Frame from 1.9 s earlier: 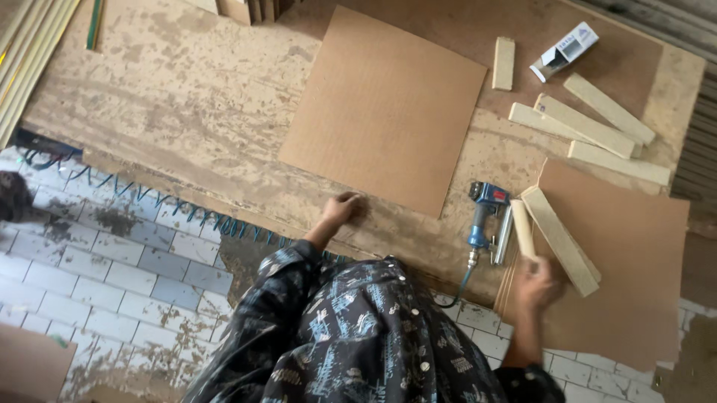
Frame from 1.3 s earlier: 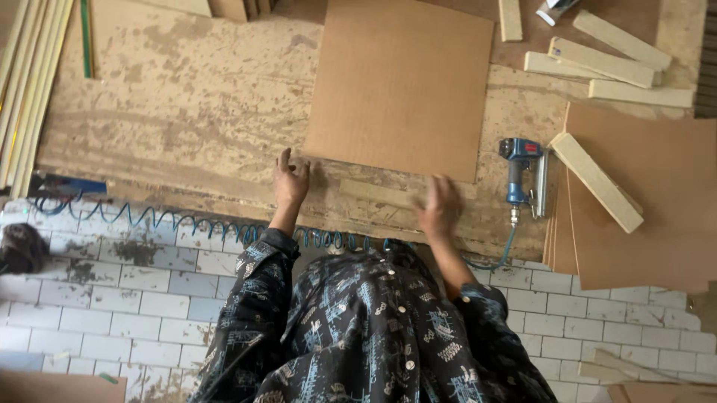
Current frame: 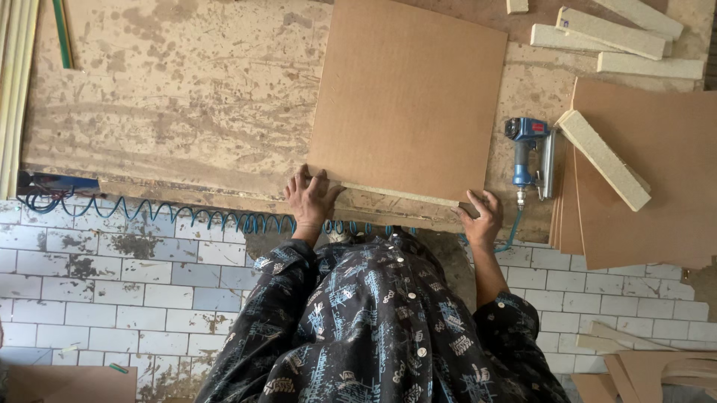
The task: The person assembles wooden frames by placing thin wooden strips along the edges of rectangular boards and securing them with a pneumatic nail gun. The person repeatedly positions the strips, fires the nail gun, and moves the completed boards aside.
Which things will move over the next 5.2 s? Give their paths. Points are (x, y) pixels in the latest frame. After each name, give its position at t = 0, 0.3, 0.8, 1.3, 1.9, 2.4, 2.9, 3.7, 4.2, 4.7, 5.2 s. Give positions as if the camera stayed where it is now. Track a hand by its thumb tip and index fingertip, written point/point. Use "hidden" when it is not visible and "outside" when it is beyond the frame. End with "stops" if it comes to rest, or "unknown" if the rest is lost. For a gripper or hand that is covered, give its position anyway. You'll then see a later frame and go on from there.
square brown board: (407, 101) (407, 100) (407, 100) (397, 102) (385, 116) (381, 121) (375, 123) (367, 114) (356, 88) (368, 66) (364, 90)
blue pneumatic nail gun: (528, 153) (528, 153) (528, 153) (513, 159) (418, 207) (417, 215) (468, 199) (488, 162) stops
pale wooden strip: (604, 160) (604, 160) (604, 160) (604, 160) (604, 160) (604, 160) (604, 160) (604, 160) (604, 160) (572, 163) (516, 177)
left hand: (342, 189)/(324, 174) (341, 190)/(324, 178) (341, 190)/(326, 182) (369, 199)/(363, 180) (366, 203)/(356, 175) (362, 208)/(348, 175) (361, 213)/(348, 181) (391, 209)/(390, 208) (292, 150)/(290, 149) (281, 144)/(261, 139) (273, 147)/(275, 156)
right hand: (453, 209)/(471, 192) (456, 209)/(472, 195) (456, 206)/(473, 197) (484, 184)/(513, 166) (411, 223)/(415, 216) (407, 233)/(415, 225) (460, 221)/(471, 207) (421, 215)/(427, 205) (467, 182)/(459, 188) (585, 199)/(612, 183) (539, 210)/(547, 209)

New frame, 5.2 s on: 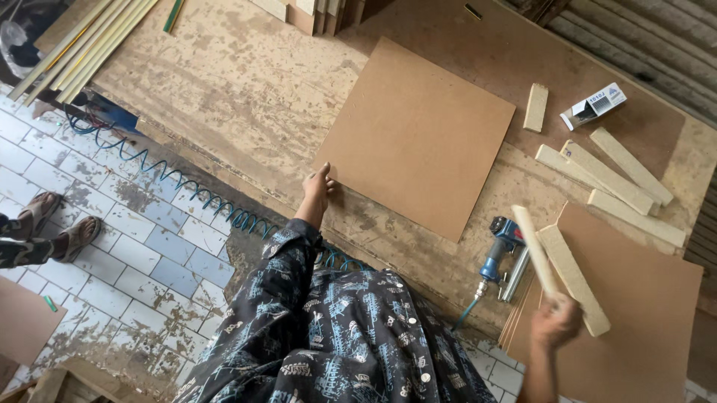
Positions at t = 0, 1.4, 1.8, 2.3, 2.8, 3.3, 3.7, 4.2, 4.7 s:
square brown board: (417, 138) (382, 110) (385, 116) (382, 115) (385, 120) (374, 123) stops
blue pneumatic nail gun: (504, 252) (504, 252) (504, 252) (504, 252) (504, 227) (394, 224) (378, 218) (405, 231) (472, 226)
pale wooden strip: (537, 255) (350, 188) (354, 192) hidden hidden hidden hidden hidden hidden
left hand: (326, 160)/(324, 167) (300, 179)/(285, 142) (308, 178)/(291, 150) (305, 175)/(288, 158) (303, 178)/(287, 161) (299, 186)/(283, 167) stops
right hand: (550, 292)/(558, 293) (407, 224)/(426, 205) (404, 221)/(426, 210) (408, 218)/(422, 211) (473, 228)/(509, 217) (377, 233)/(383, 230) (361, 224)/(369, 212) (386, 238)/(396, 228) (451, 234)/(466, 226)

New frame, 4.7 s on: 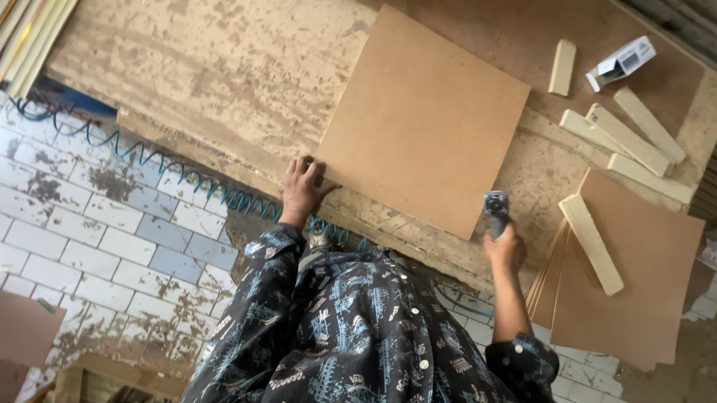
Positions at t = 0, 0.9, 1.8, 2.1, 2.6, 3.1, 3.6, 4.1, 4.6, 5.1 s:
square brown board: (423, 121) (455, 116) (482, 94) (431, 99) (433, 91) (437, 89) (438, 92) (435, 86) stops
blue pneumatic nail gun: (496, 215) (526, 217) stops
pale wooden strip: (592, 244) (592, 244) (417, 228) (399, 186) (399, 186) (399, 186) (395, 183) (397, 178) hidden hidden
left hand: (338, 185)/(322, 166) (421, 210)/(415, 204) (372, 128)/(371, 131) (316, 143)/(317, 146) (330, 152)/(321, 140) (350, 176)/(340, 144) (350, 171)/(340, 142) (350, 163)/(338, 145) (352, 163)/(339, 146) (398, 185)/(400, 165)
right hand: (486, 231)/(503, 224) (490, 234)/(483, 221) (474, 266)/(482, 243) (466, 217)/(491, 207) (455, 213)/(483, 190) (449, 207)/(478, 187) (453, 207)/(472, 189) (455, 203)/(472, 188) (458, 199)/(473, 187) (473, 198)/(498, 189)

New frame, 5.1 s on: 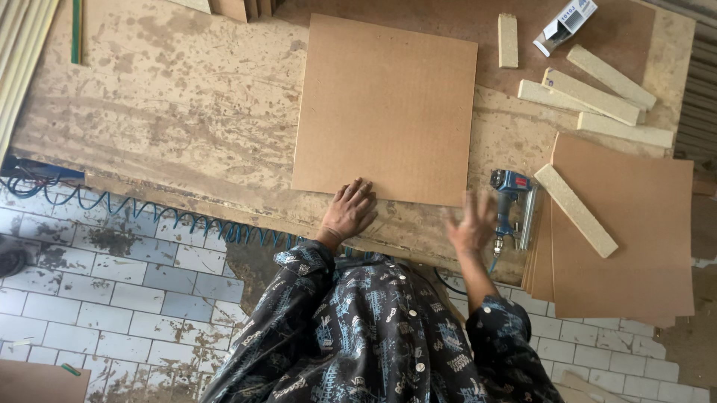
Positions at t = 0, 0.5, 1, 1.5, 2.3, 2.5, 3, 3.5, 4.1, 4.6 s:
square brown board: (387, 111) (388, 117) (386, 121) (383, 120) (397, 112) (386, 119) (218, 141) outside hidden hidden
square brown board: (623, 228) (623, 228) (623, 228) (623, 228) (623, 228) (623, 228) (623, 228) (623, 228) (623, 228) (661, 239)
blue pneumatic nail gun: (511, 203) (489, 213) (409, 210) (426, 210) (518, 223) (518, 223) (518, 223) (518, 223) (518, 223) (556, 170)
left hand: (376, 212)/(373, 193) (374, 216)/(370, 203) (372, 219)/(368, 205) (372, 217)/(368, 204) (372, 213)/(363, 202) (368, 191)/(372, 194) (201, 199)/(209, 194) outside (347, 80)/(341, 52) (499, 176)/(527, 154)
right hand: (451, 205)/(471, 192) (474, 223)/(487, 218) (409, 230)/(415, 218) (429, 227)/(432, 221) (455, 188)/(487, 174) (445, 199)/(466, 180) (357, 223)/(357, 191) (406, 230)/(410, 212) (542, 256)/(553, 263) (556, 291)/(539, 298)

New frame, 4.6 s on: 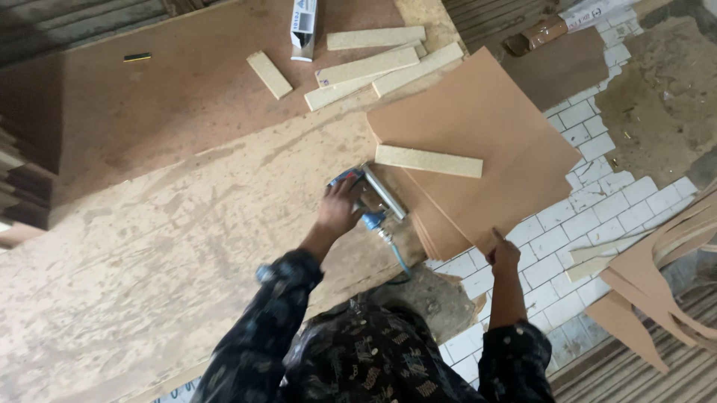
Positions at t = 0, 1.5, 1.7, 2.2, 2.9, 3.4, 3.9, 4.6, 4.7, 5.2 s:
square brown board: (476, 148) (235, 235) (221, 241) (223, 240) (231, 233) (235, 232) (239, 234) (235, 239) stops
blue pneumatic nail gun: (364, 195) (359, 180) (359, 180) (359, 180) (359, 180) (359, 180) (359, 180) (361, 183) (366, 194) (308, 285)
pale wooden strip: (429, 161) (302, 285) (296, 286) (298, 287) hidden hidden hidden hidden hidden hidden
left hand: (364, 212)/(361, 184) (246, 351)/(213, 354) (248, 336)/(199, 337) (246, 333)/(218, 331) (247, 330)/(228, 333) (250, 330)/(232, 335) (252, 330)/(229, 333) (283, 304)/(262, 294) stops
right hand: (494, 224)/(494, 239) (333, 253)/(311, 243) (335, 257)/(323, 227) (337, 255)/(329, 235) (333, 253)/(333, 236) (334, 253)/(335, 239) (336, 257)/(338, 242) (367, 202)/(368, 182) (356, 205)/(363, 195) (310, 298)/(314, 288)

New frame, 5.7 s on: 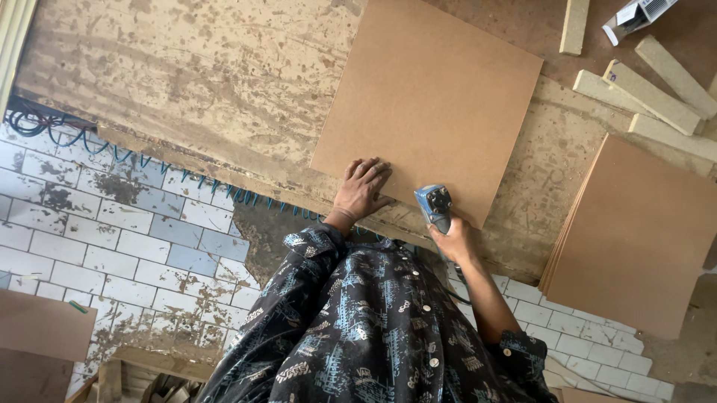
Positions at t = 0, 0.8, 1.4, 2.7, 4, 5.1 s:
square brown board: (428, 111) (406, 109) (434, 112) (420, 87) (422, 94) (432, 103)
blue pneumatic nail gun: (436, 209) (554, 210) stops
pale wooden strip with blue mark: (652, 97) (652, 97) (652, 97) (486, 197) (408, 200) hidden
left hand: (391, 201)/(388, 169) (381, 211)/(373, 205) (369, 203)/(365, 202) (324, 144)/(313, 149) (347, 194)/(313, 156) (350, 189)/(316, 160)
right hand: (430, 227)/(438, 225) (480, 197)/(511, 184) (510, 175)/(504, 172) (474, 215)/(485, 197) (466, 211)/(487, 198) (467, 217)/(487, 214)

